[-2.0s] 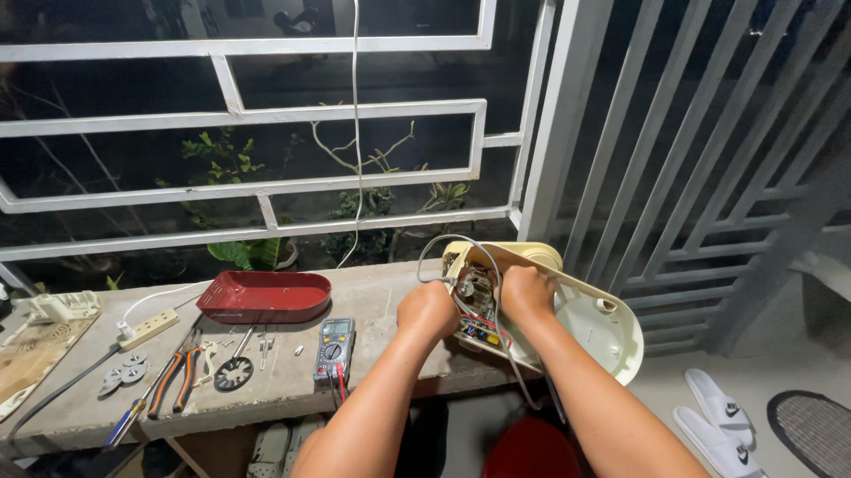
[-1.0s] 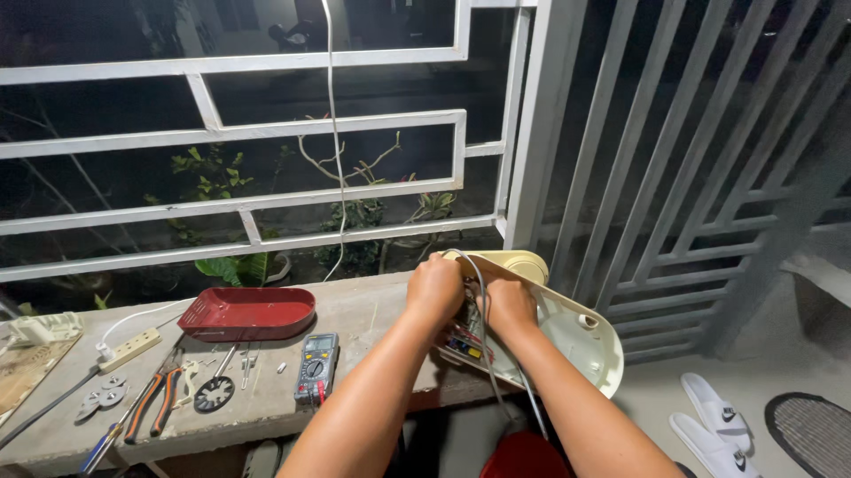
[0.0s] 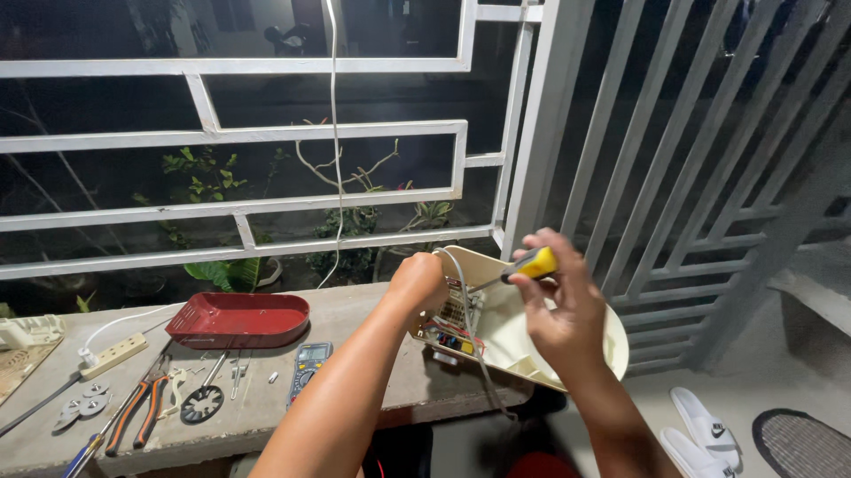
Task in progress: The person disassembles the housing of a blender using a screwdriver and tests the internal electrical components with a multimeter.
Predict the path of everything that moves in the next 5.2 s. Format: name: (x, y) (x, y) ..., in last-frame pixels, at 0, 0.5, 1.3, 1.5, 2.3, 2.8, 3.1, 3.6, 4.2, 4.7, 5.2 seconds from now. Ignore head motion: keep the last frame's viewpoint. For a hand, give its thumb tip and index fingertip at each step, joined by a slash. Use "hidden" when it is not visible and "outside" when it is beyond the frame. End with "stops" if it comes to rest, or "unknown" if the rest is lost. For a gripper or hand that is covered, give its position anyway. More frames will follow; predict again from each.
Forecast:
yellow and black screwdriver: (508, 275) (483, 268) (478, 274) (476, 269) (488, 271) (482, 273) (485, 273) (487, 271) (501, 263) (477, 230) (468, 243)
right hand: (518, 277)/(551, 233) (480, 277)/(492, 242) (470, 283)/(482, 253) (470, 276)/(475, 248) (469, 278)/(479, 266) (468, 278)/(474, 271) (470, 280)/(478, 268) (476, 280)/(483, 263) (491, 268)/(514, 234) (468, 245)/(531, 185) (462, 258)/(507, 209)

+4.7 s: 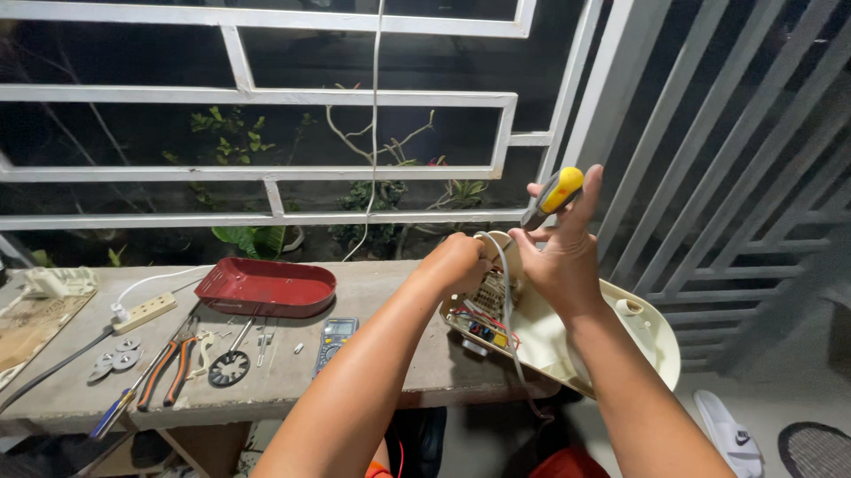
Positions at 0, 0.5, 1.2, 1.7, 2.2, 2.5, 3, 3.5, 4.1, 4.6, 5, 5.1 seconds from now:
cream blender housing: (556, 316) (558, 318) (559, 320) (560, 322) (561, 320) (559, 321) (552, 321) (546, 336) (544, 339) (548, 343) (551, 338) (561, 338)
yellow and black screwdriver: (532, 218) (518, 230) (515, 233) (516, 235) (518, 233) (521, 237) (518, 233) (519, 263) (530, 270) (573, 282) (594, 328) (551, 299)
left hand: (486, 262)/(479, 272) (492, 261)/(483, 271) (492, 264)/(484, 271) (492, 264)/(485, 271) (494, 265)/(487, 267) (493, 263)/(486, 268) (496, 267)/(486, 266) (492, 286)/(487, 278) (477, 290)/(464, 265) (484, 300)/(488, 293) (481, 296)/(495, 294) (476, 291)/(498, 294)
right hand: (518, 233)/(602, 172) (508, 246)/(567, 197) (505, 249)/(559, 205) (509, 249)/(552, 210) (509, 247)/(555, 207) (509, 246)/(517, 222) (509, 245)/(522, 228) (512, 269)/(525, 252) (530, 276)/(546, 259) (576, 289)/(590, 275) (582, 329)/(597, 310) (528, 318)/(536, 302)

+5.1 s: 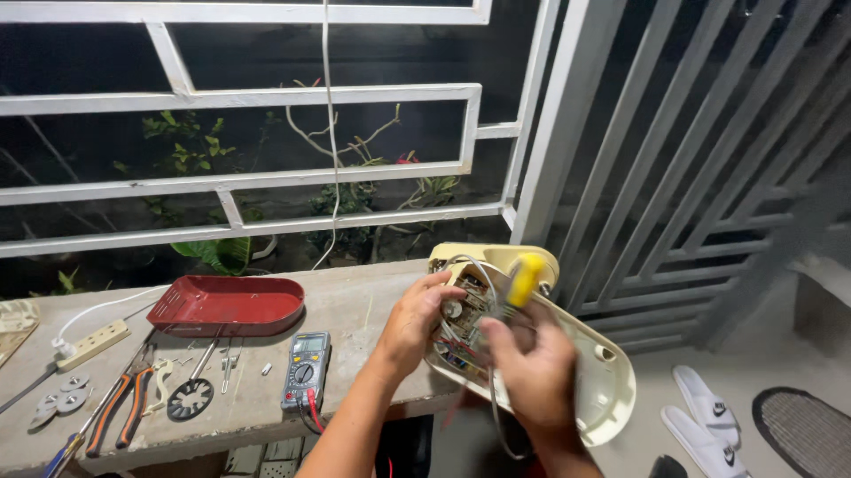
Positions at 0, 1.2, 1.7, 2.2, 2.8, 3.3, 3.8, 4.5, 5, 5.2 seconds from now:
cream blender housing: (528, 340) (519, 352) (500, 326) (506, 329) (528, 340) (526, 342) (531, 341) stops
yellow and black screwdriver: (511, 305) (430, 303) (352, 339) (348, 336) (351, 361) stops
left hand: (436, 297)/(462, 297) (436, 317)/(445, 305) (357, 356)/(352, 345) (351, 359)/(355, 344) (443, 329)/(414, 288) (442, 327)/(430, 289) (440, 326)/(428, 288) (443, 328)/(433, 290) (435, 330)/(425, 293) (435, 331)/(425, 293)
right hand: (491, 323)/(499, 305) (481, 297)/(489, 293) (491, 292)/(497, 278) (486, 292)/(490, 281) (489, 315)/(493, 299) (486, 296)/(486, 299) (486, 300)/(492, 302) (482, 296)/(487, 301) (480, 299)/(477, 304) (487, 328)/(484, 335)

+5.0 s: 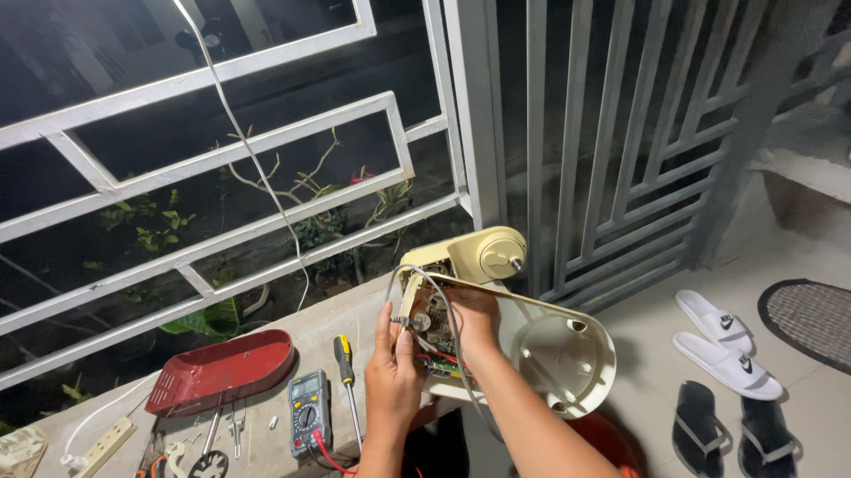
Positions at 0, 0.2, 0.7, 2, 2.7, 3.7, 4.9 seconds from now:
cream blender housing: (503, 321) (502, 323) (506, 316) (505, 318) (493, 330) (487, 336) (487, 336)
small wired circuit module with black block: hidden hidden hidden (437, 336) (440, 345) (434, 381) (426, 389)
left hand: (403, 337)/(386, 305) (403, 338)/(387, 305) (406, 331)/(393, 301) (410, 335)/(412, 331) (430, 340)/(429, 339) (424, 382)/(422, 368) (403, 367)/(426, 366)
right hand: (443, 293)/(443, 299) (459, 318)/(460, 325) (448, 281)/(451, 269) (468, 333)/(462, 330) (447, 353)/(441, 342) (443, 395)/(437, 374) (486, 366)/(487, 342)

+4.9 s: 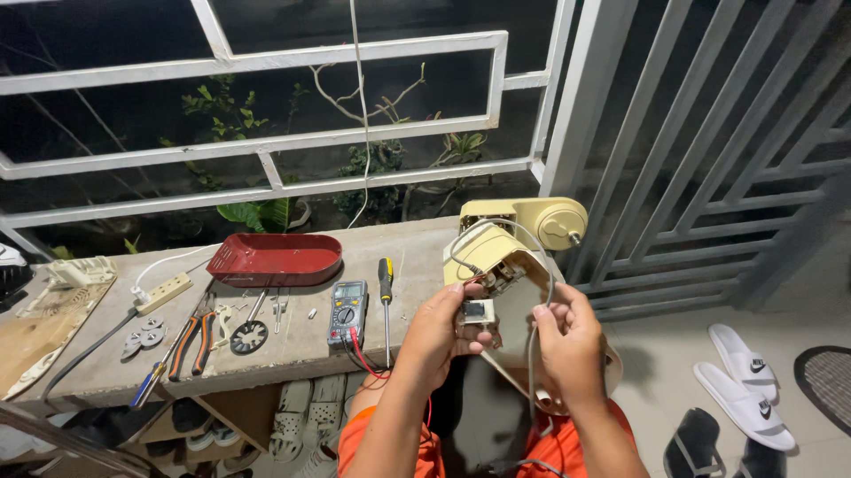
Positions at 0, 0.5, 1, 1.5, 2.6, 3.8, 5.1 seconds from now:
small wired circuit module with black block: (477, 312) (482, 319) (486, 326) (485, 322) (489, 310) (503, 319) hidden
left hand: (462, 286)/(482, 292) (468, 297)/(486, 300) (467, 312)/(484, 305) (471, 323)/(479, 291) (462, 296)/(476, 295) (498, 302)/(501, 294) (531, 271)/(527, 274)
right hand: (538, 309)/(544, 289) (529, 329)/(525, 314) (503, 336)/(497, 320) (493, 332)/(499, 306) (504, 307)/(483, 302) (508, 302)/(496, 306) (526, 284)/(515, 274)

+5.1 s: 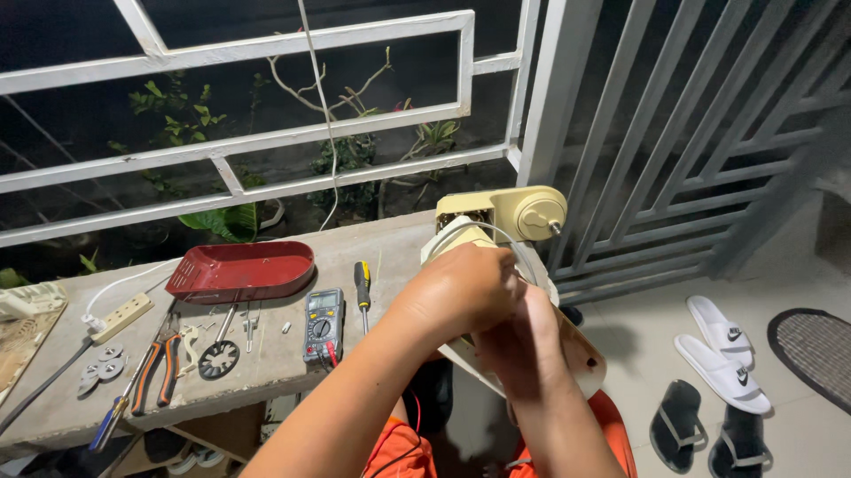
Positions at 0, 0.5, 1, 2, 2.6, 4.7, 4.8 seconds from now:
left hand: (514, 279)/(510, 280) (518, 285)/(511, 271) (525, 311)/(512, 280) (289, 450)/(299, 449) (332, 449)/(340, 471) unknown
right hand: (510, 285)/(497, 275) (503, 312)/(501, 319) (506, 286)/(499, 285) (416, 405)/(414, 411) (401, 378)/(388, 363) (500, 327)/(507, 312) (502, 314)/(510, 313)

